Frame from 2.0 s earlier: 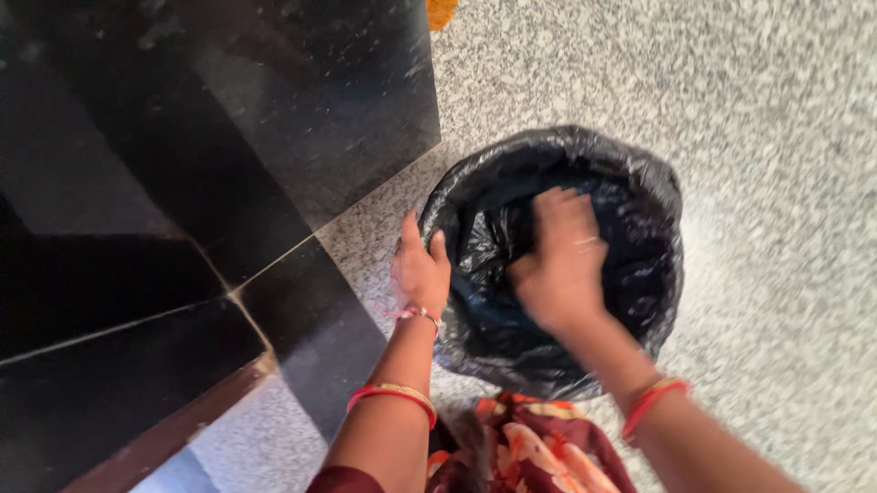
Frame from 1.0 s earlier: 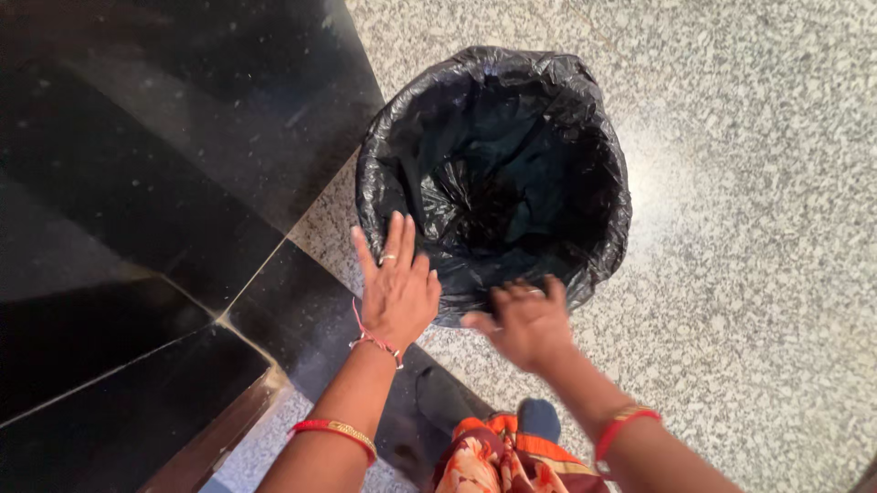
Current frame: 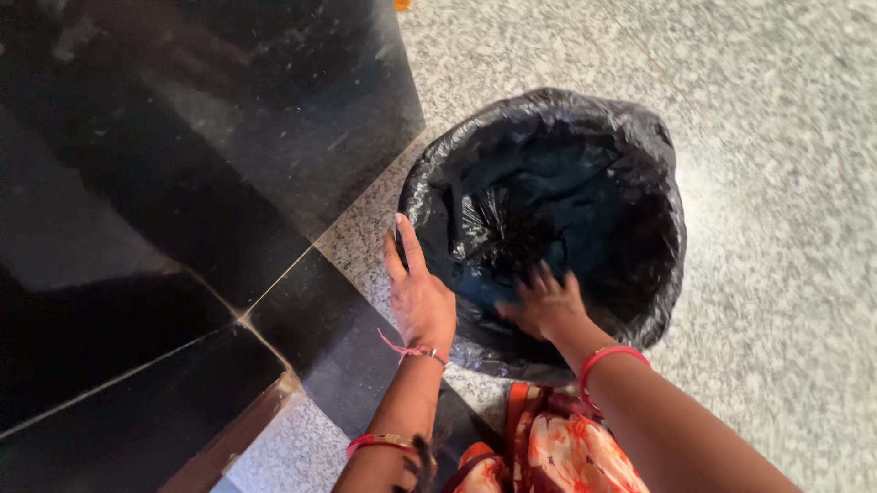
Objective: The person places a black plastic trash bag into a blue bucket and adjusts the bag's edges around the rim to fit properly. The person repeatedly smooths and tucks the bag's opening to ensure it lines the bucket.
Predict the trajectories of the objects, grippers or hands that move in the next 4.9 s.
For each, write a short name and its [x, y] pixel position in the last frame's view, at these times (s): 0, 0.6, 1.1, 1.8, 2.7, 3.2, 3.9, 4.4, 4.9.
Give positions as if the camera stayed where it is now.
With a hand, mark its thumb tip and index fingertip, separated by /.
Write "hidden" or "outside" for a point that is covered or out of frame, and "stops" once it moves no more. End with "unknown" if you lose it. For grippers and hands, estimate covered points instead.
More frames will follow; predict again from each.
blue plastic bucket: [537, 230] [564, 196] stops
black plastic trash bag: [543, 233] [512, 244] [561, 221] [577, 230] [555, 232] [562, 219] [566, 201] stops
left hand: [426, 276]/[394, 212] [456, 262]/[437, 203] [507, 220]/[490, 202] [481, 195]/[481, 202] [510, 167]/[521, 177] [494, 173]/[502, 167] [491, 205]/[482, 223] [501, 191]/[488, 214] [506, 191]/[491, 216]
right hand: [497, 303]/[516, 275] [527, 280]/[534, 266] [514, 216]/[513, 192] [521, 197]/[510, 205] [558, 181]/[549, 180] [570, 190]/[558, 185] [527, 172]/[500, 195] [517, 230]/[515, 246] [508, 240]/[508, 246]

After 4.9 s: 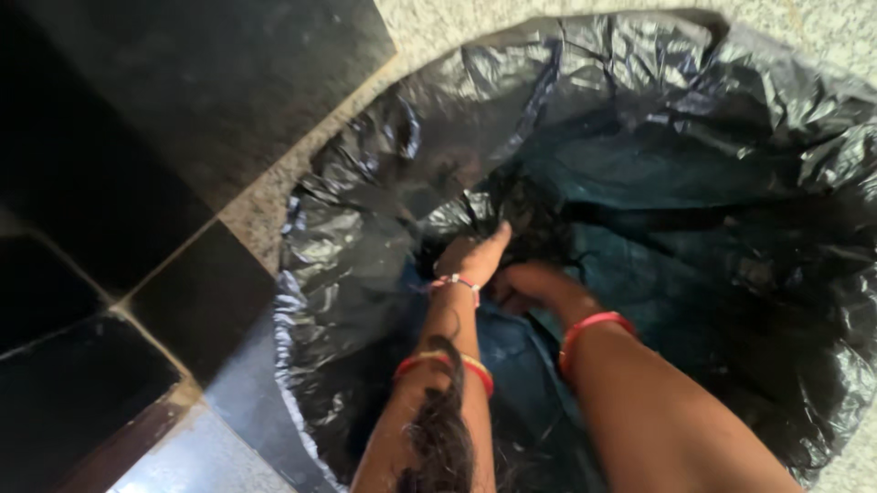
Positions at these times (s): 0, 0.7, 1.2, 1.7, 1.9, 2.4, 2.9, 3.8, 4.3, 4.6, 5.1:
blue plastic bucket: [562, 260] [562, 260] [562, 260] [516, 404] [514, 374] [514, 345] [485, 363] [438, 439] [455, 447] [448, 414] [482, 373]
black plastic trash bag: [575, 260] [573, 274] [553, 344] [523, 401] [520, 373] [512, 345] [491, 364] [331, 453] [348, 435] [361, 387] [478, 355]
left hand: [504, 226]/[478, 250] [489, 222]/[469, 237] [511, 245]/[475, 252] [403, 280]/[381, 206] [374, 296]/[351, 204] [469, 332]/[392, 233] [658, 320]/[553, 278] [338, 471]/[330, 429] outside/[383, 467] outside/[412, 451] outside/[531, 479]
right hand: [492, 283]/[491, 289] [475, 218]/[467, 237] [533, 277]/[546, 271] [663, 348]/[727, 279] [660, 321]/[722, 248] [652, 382]/[699, 363] [639, 399]/[694, 367] [523, 489]/[554, 453] [495, 490]/[519, 449] [530, 471]/[543, 436] [576, 454]/[585, 457]

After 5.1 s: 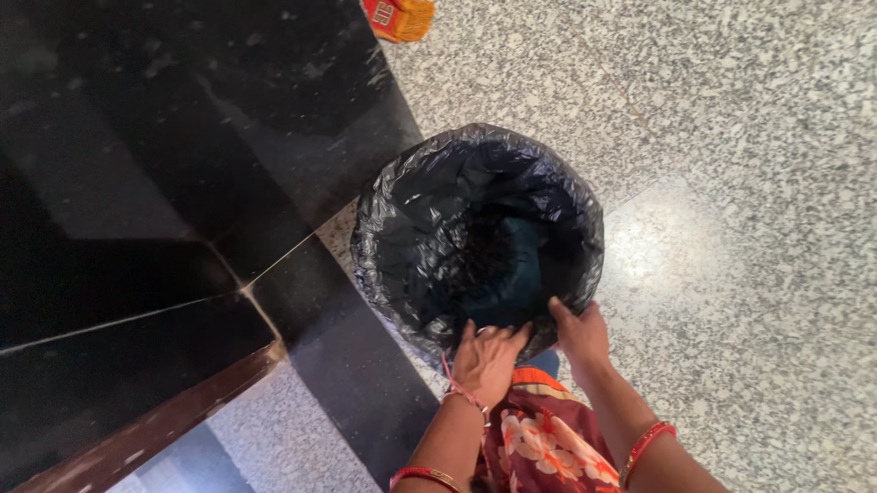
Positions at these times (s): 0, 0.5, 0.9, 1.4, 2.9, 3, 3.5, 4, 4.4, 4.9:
blue plastic bucket: [480, 249] [487, 251] [517, 248] [504, 254] [511, 235] [510, 237] [506, 226] [519, 229] [517, 231] [523, 237]
black plastic trash bag: [477, 244] [482, 247] [519, 247] [501, 256] [512, 236] [511, 237] [508, 225] [517, 230] [510, 236] [516, 243]
left hand: [503, 353]/[524, 321] [509, 350]/[497, 296] [430, 255]/[388, 203] [411, 287]/[379, 264] [420, 271]/[391, 261] [418, 270]/[390, 261] [411, 260]/[382, 253] [427, 257]/[399, 240] [430, 254]/[396, 224] [442, 228]/[381, 202]
right hand: [553, 299]/[563, 307] [569, 295]/[583, 293] [608, 237]/[643, 201] [584, 218]/[641, 161] [592, 286]/[634, 231] [592, 288]/[634, 232] [590, 278]/[631, 222] [595, 271]/[643, 217] [601, 266]/[650, 220] [607, 228]/[688, 190]

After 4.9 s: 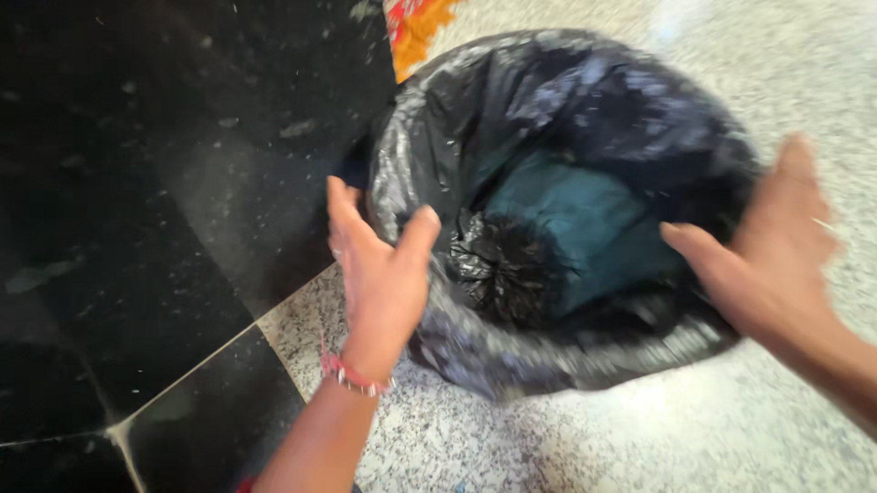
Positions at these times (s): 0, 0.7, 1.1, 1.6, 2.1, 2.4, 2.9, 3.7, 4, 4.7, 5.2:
blue plastic bucket: [562, 230] [615, 261] stops
black plastic trash bag: [565, 212] [690, 273] [642, 264] [641, 265] [587, 222] [605, 212] [614, 210] [639, 211] [623, 200] [631, 219] [612, 192]
left hand: [429, 215]/[330, 180] [692, 284]/[662, 152] [616, 462]/[633, 295] [503, 421]/[507, 305] [505, 364]/[518, 284] [478, 321]/[362, 244] [448, 266]/[470, 294] [426, 232]/[459, 241] [416, 245]/[439, 246] [492, 283]/[522, 283] [408, 274]/[456, 256]
right hand: [673, 234]/[805, 136] [774, 197]/[870, 101] [723, 259]/[777, 144] [672, 403]/[663, 319] [732, 321]/[729, 239] [686, 382]/[685, 305] [686, 329]/[667, 273] [660, 393]/[666, 301] [691, 321]/[636, 265] [658, 428]/[605, 406] [868, 214]/[775, 224]

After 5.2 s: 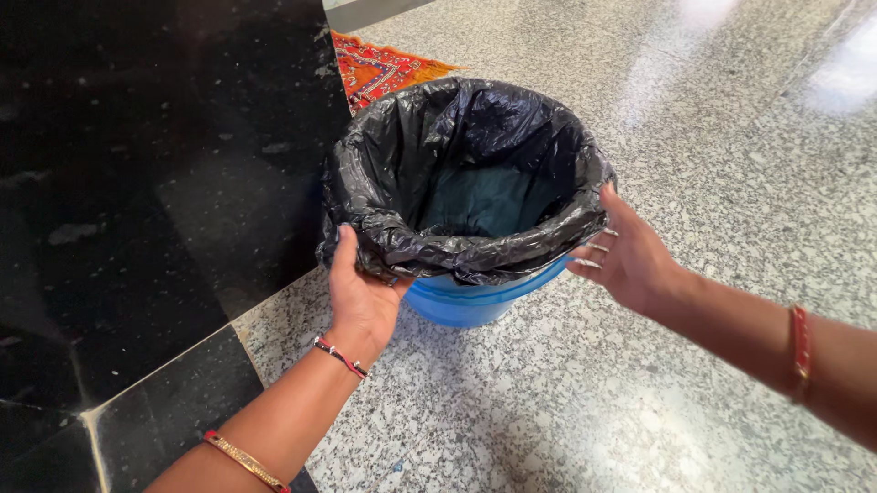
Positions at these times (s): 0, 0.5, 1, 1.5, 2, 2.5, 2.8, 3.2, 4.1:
black plastic trash bag: [469, 181] [477, 184] [474, 195] [475, 194] [464, 202] [456, 207] [466, 195] [468, 194] [481, 203]
left hand: [343, 231]/[379, 228] [329, 234]/[378, 244] [376, 221]/[317, 165] [443, 269]/[439, 248] [419, 281]/[420, 257] [427, 282]/[425, 259] [432, 278]/[430, 252] [437, 280]/[432, 252] [424, 288]/[409, 263]
right hand: [609, 192]/[585, 211] [626, 183]/[583, 214] [603, 189]/[639, 151] [505, 270]/[491, 238] [543, 254]/[528, 229] [558, 208]/[556, 218] [509, 244]/[500, 219] [475, 224]/[464, 196] [506, 287]/[502, 263]

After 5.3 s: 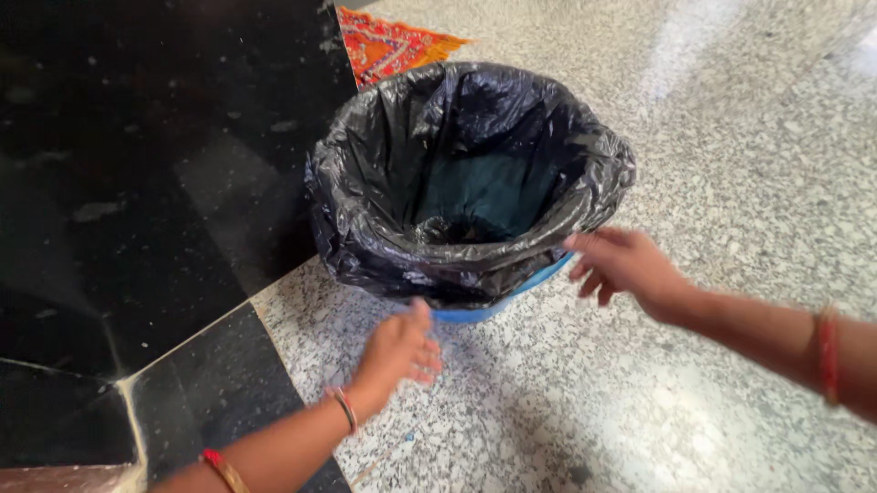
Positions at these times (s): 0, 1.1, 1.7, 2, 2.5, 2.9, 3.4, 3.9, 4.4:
black plastic trash bag: [469, 185] [474, 170] [474, 167] [474, 165] stops
left hand: [429, 315]/[431, 331] [379, 249]/[377, 236] [381, 251]/[379, 237] [382, 247]/[378, 231] [378, 245]/[393, 247] [378, 242]/[387, 242] [407, 226]/[400, 224] [444, 231]/[468, 248] [439, 227]/[439, 235]
right hand: [573, 248]/[577, 265] [593, 220]/[606, 206] [593, 221]/[610, 205] [593, 217]/[611, 200] [602, 212]/[608, 211] [600, 190]/[592, 189] [590, 186]/[567, 174] [589, 182]/[576, 175] [539, 216]/[530, 250]

